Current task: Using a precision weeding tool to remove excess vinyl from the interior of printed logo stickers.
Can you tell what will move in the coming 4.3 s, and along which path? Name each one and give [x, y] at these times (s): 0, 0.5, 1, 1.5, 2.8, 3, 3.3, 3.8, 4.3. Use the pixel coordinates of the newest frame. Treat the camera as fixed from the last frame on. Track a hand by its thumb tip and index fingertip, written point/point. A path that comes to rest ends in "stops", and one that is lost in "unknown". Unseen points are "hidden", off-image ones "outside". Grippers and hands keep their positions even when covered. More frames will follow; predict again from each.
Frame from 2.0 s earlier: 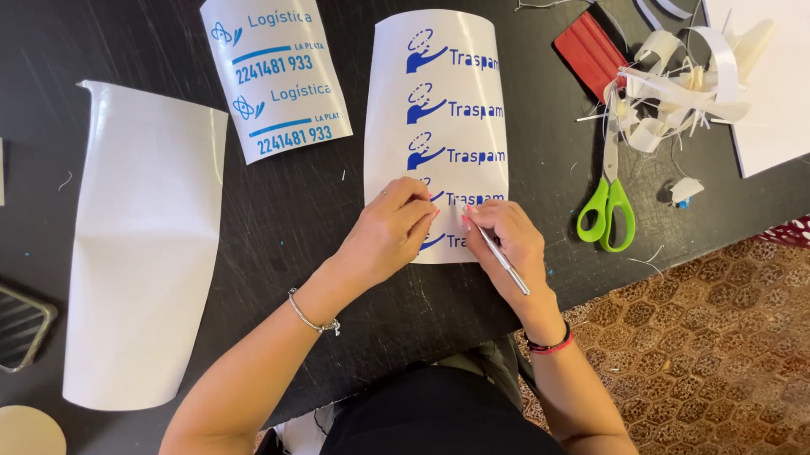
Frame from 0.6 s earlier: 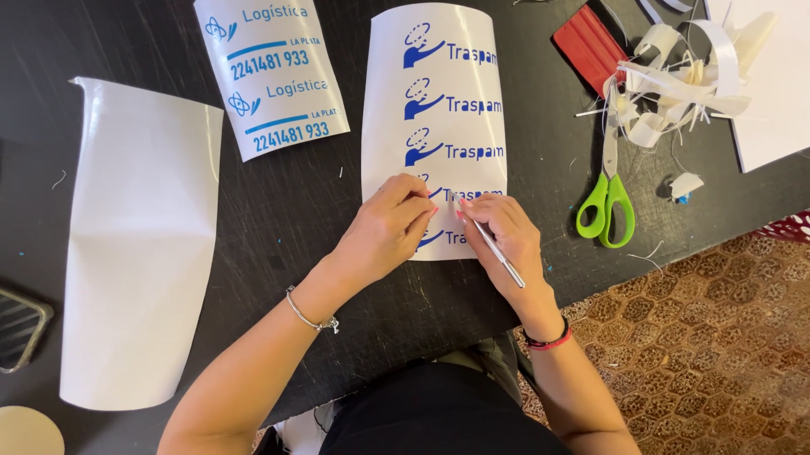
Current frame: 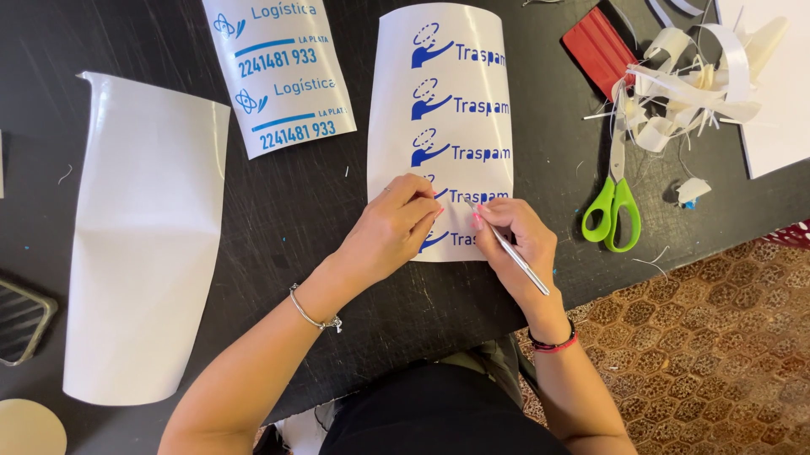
silver precision craft knife: [515, 254] [503, 256] [505, 255] [500, 257] stops
left hand: [439, 212]/[438, 210] [438, 210]/[437, 210] [438, 210]/[439, 200] [440, 213]/[439, 200] [448, 222]/[446, 189] [448, 222]/[447, 191] [450, 222]/[447, 190] [453, 226]/[453, 203] [449, 219]/[451, 195]

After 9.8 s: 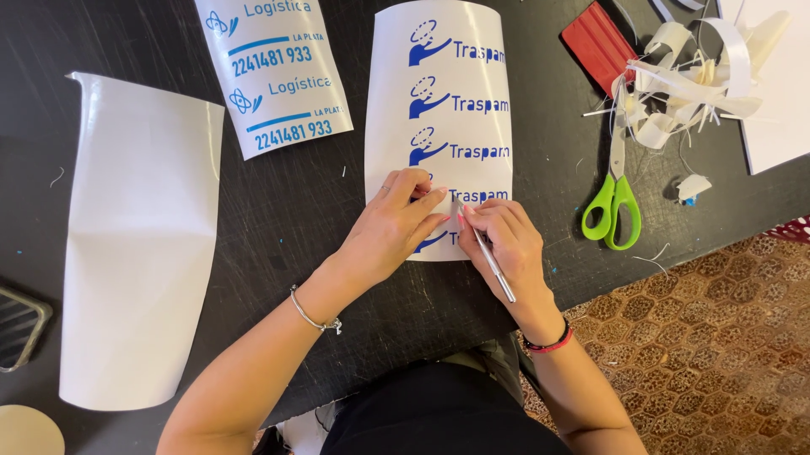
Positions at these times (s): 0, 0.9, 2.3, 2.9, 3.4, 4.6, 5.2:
silver precision craft knife: [489, 257] [496, 258] [520, 256] [521, 254] [519, 254] [528, 248] [526, 243]
left hand: [441, 216]/[442, 195] [449, 221]/[449, 182] [449, 226]/[475, 205] [447, 230]/[475, 209] [451, 229]/[478, 208] [470, 204]/[484, 195] [477, 203]/[486, 177]
right hand: [464, 217]/[466, 218] [469, 219]/[471, 222] [495, 218]/[501, 221] [497, 213]/[498, 219] [496, 217]/[497, 223] [496, 214]/[498, 214] [494, 209]/[496, 208]

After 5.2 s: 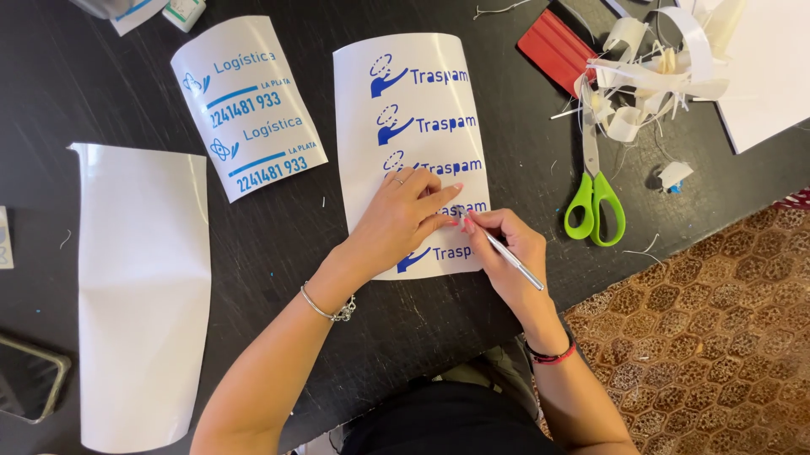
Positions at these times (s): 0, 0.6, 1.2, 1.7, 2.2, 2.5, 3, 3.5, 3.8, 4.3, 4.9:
silver precision craft knife: [505, 252] [512, 261] [518, 266] [505, 269] [506, 267] [506, 268] [507, 266] [508, 266] [509, 267] [504, 278] [504, 269]
left hand: [454, 218]/[459, 192] [468, 242]/[462, 211] [463, 242]/[462, 217] [463, 240]/[459, 222] [462, 240]/[457, 222] [462, 241]/[458, 222] [461, 240]/[458, 223] [463, 240]/[459, 222] [461, 240]/[460, 221] [458, 236]/[455, 224] [425, 180]/[424, 178]
right hand: [469, 222]/[472, 221] [481, 230]/[487, 234] [489, 228]/[495, 233] [480, 231]/[484, 233] [483, 230]/[484, 234] [483, 229]/[484, 231] [482, 229]/[484, 232] [483, 229]/[486, 232] [485, 229]/[487, 233] [465, 248]/[473, 250] [478, 237]/[484, 238]

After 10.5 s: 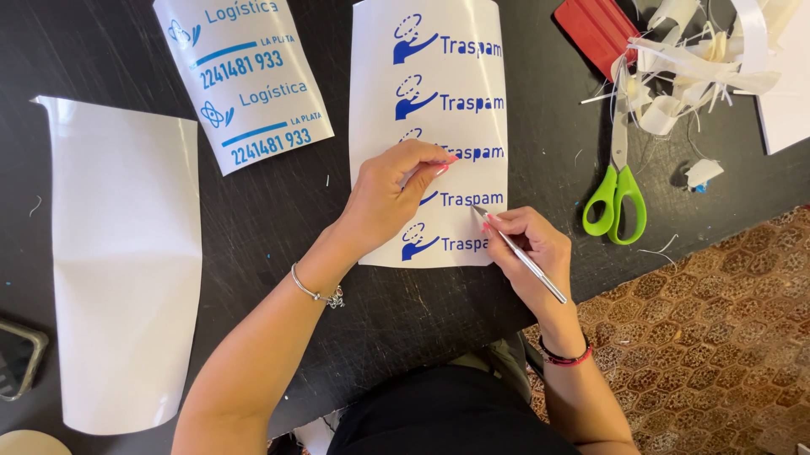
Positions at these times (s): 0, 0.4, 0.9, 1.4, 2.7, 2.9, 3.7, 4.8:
silver precision craft knife: [523, 257] [523, 256] [521, 257] [522, 256] [555, 258] [566, 252] [520, 270] hidden
left hand: [439, 167]/[450, 162] [440, 167]/[449, 157] [439, 203]/[462, 172] [433, 207]/[463, 160] [473, 244]/[479, 143] [470, 234]/[476, 136] stops
right hand: [486, 227]/[492, 224] [484, 227]/[489, 222] [485, 228]/[488, 224] [485, 229]/[489, 225] [528, 214]/[532, 220] [537, 210]/[539, 218] [486, 236]/[494, 235] [788, 214]/[786, 182]

